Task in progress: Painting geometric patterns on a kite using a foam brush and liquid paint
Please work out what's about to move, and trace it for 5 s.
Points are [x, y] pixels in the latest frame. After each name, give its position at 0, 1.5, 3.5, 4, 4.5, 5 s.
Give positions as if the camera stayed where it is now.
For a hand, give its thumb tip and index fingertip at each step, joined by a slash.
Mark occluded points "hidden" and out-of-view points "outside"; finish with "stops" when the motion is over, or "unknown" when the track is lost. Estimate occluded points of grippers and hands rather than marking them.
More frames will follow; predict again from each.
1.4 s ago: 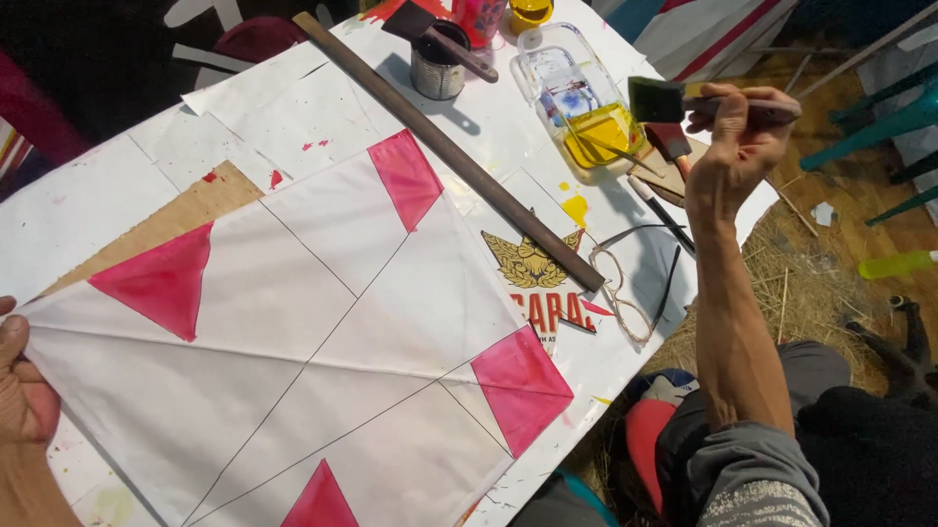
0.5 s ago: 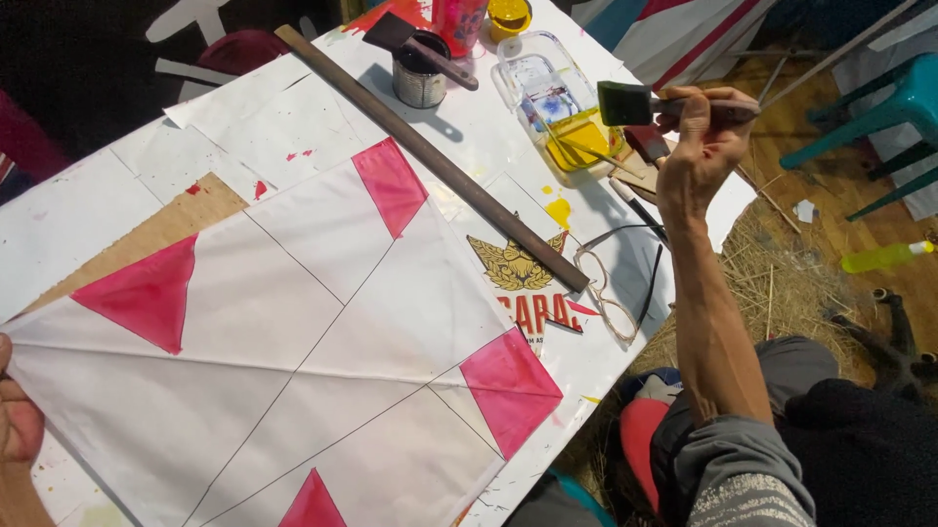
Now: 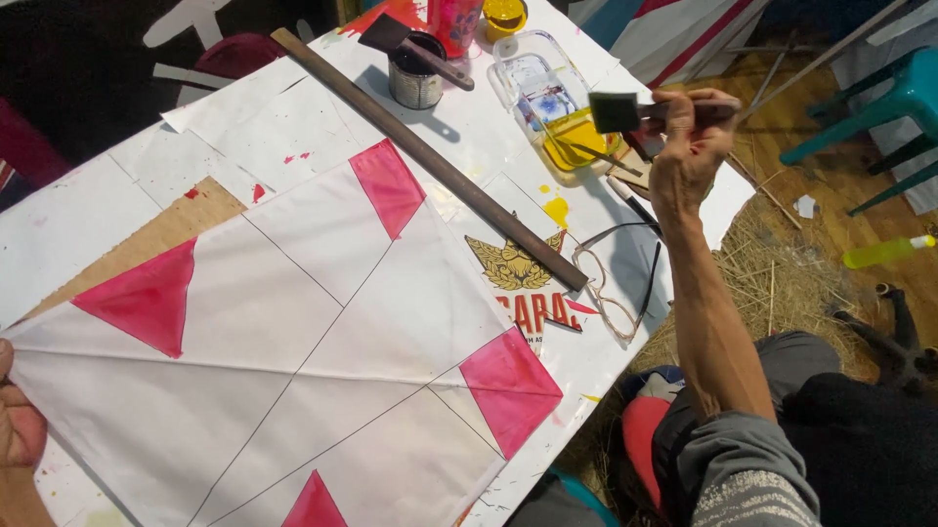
right hand: [682, 100]/[679, 102] [701, 97]/[702, 101] [690, 99]/[693, 104] [676, 109]/[685, 108] [670, 112]/[677, 111] [702, 110]/[704, 110]

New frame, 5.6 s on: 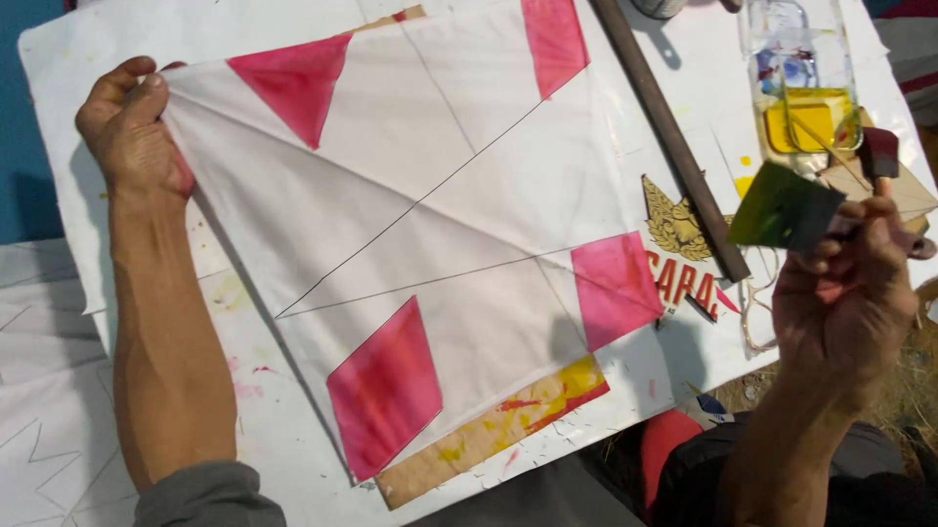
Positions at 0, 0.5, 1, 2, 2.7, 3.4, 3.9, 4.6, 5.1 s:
white kite with pink geometric shapes: [416, 202] [429, 195] [436, 195] stops
wide foam brush with brown handle: [831, 220] [611, 285] [570, 290] [714, 336] [635, 325] [540, 305] [535, 301] [513, 291] [509, 288]
left hand: [167, 80]/[151, 68] [179, 77]/[161, 59] [196, 80]/[168, 62] [200, 92]/[174, 70] [204, 91]/[174, 66] stops
right hand: [869, 223]/[877, 192] [640, 267]/[646, 262] [590, 285]/[599, 265] [754, 322]/[745, 302] [666, 314]/[660, 298] [559, 293]/[567, 282] [552, 290]/[561, 281] [524, 277]/[532, 269] [518, 274]/[529, 268]

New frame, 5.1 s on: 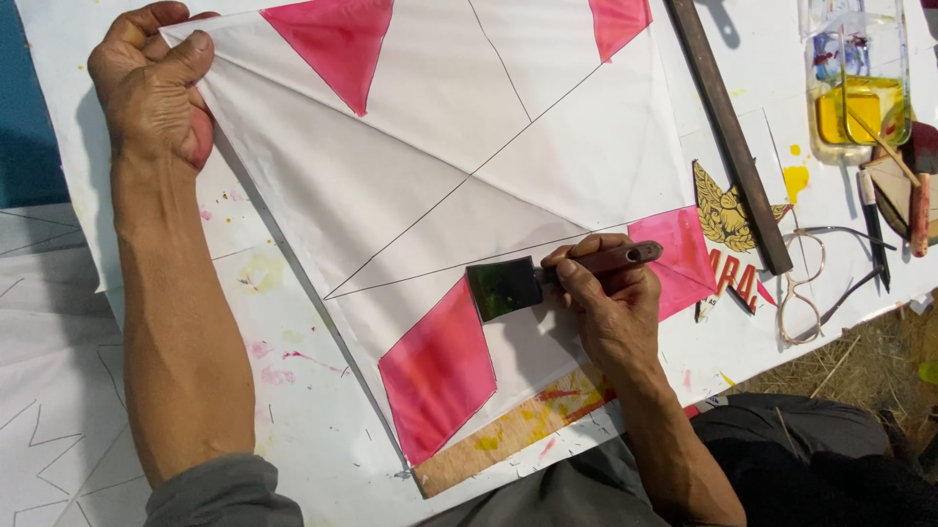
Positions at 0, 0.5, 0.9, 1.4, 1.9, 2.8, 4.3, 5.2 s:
white kite with pink geometric shapes: [471, 174] [470, 171] [471, 162] [470, 162] [475, 159] [477, 161] [474, 156] [473, 153]
wide foam brush with brown handle: [554, 275] [565, 274] [616, 263] [638, 301] [614, 275] [572, 247] [650, 240] [585, 288]
right hand: [564, 260]/[577, 254] [575, 258]/[585, 255] [627, 249]/[637, 247] [642, 324]/[674, 286] [611, 259]/[622, 242] [573, 227]/[588, 223] [657, 221]/[668, 223] [587, 271]/[599, 269]

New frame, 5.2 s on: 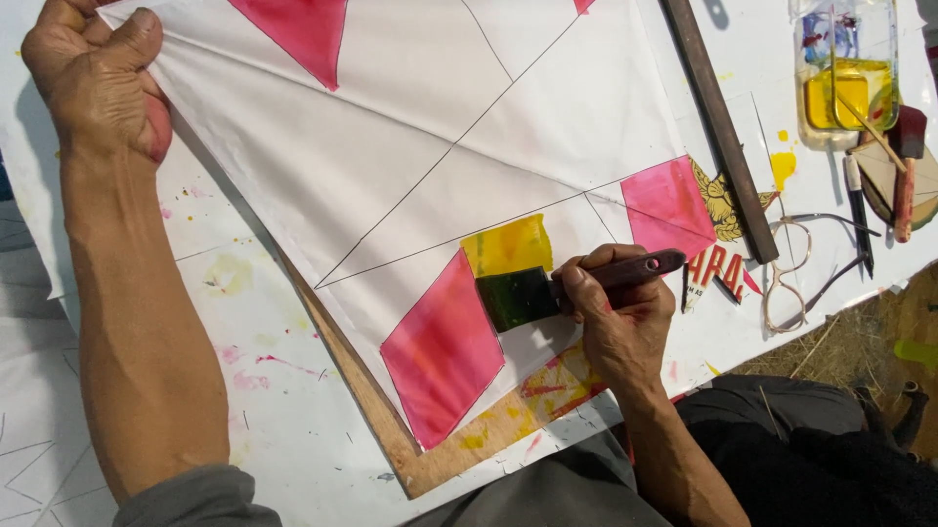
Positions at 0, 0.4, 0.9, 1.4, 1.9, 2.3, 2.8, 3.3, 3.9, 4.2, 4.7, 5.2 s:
white kite with pink geometric shapes: [454, 143] [453, 145] [449, 132] [447, 134] [446, 124] [432, 98] [389, 41] [391, 43] [388, 28] stops
wide foam brush with brown handle: [572, 285] [577, 289] [611, 300] [592, 313] [635, 293] [654, 275] [599, 238] [582, 234] [655, 225] [613, 285] [588, 292] [588, 292]
left hand: [169, 26]/outside [172, 30]/outside [162, 25]/outside [158, 27]/outside [150, 17]/outside [131, 5]/outside outside outside outside outside stops
right hand: [573, 269]/[586, 266] [578, 272]/[597, 269] [616, 282]/[637, 278] [594, 299]/[609, 293] [636, 279]/[653, 274] [660, 252]/[676, 255] [600, 217]/[615, 210] [580, 215]/[592, 206] [662, 210]/[684, 216] [608, 283]/[622, 279] [580, 288]/[592, 288] [583, 289]/[597, 285]

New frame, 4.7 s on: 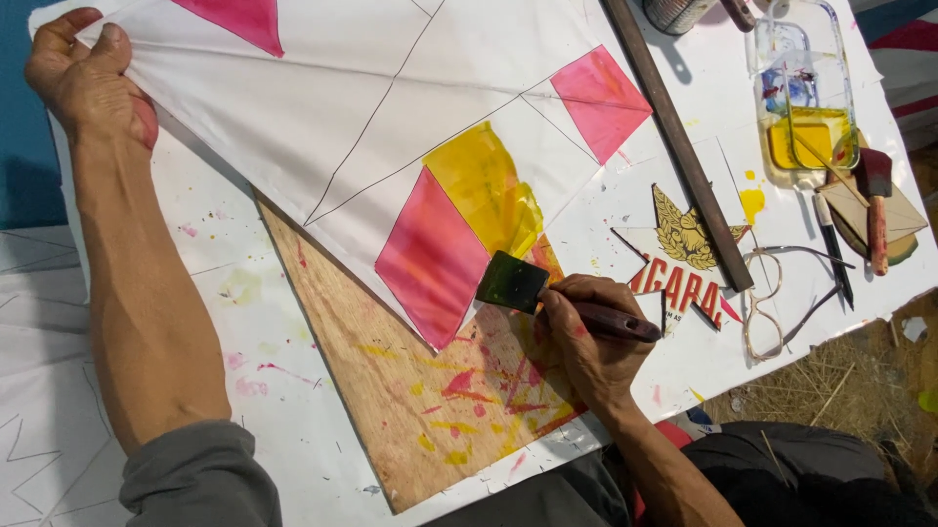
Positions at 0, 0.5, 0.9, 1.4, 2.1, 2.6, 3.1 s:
wide foam brush with brown handle: [558, 300] [559, 300] [554, 309] [556, 318] [539, 340] [590, 284] [559, 306]
right hand: [551, 296]/[562, 296] [554, 297]/[567, 294] [544, 306]/[557, 303] [545, 321]/[558, 314] [525, 342]/[543, 338] [584, 280]/[598, 275] [549, 308]/[566, 299]

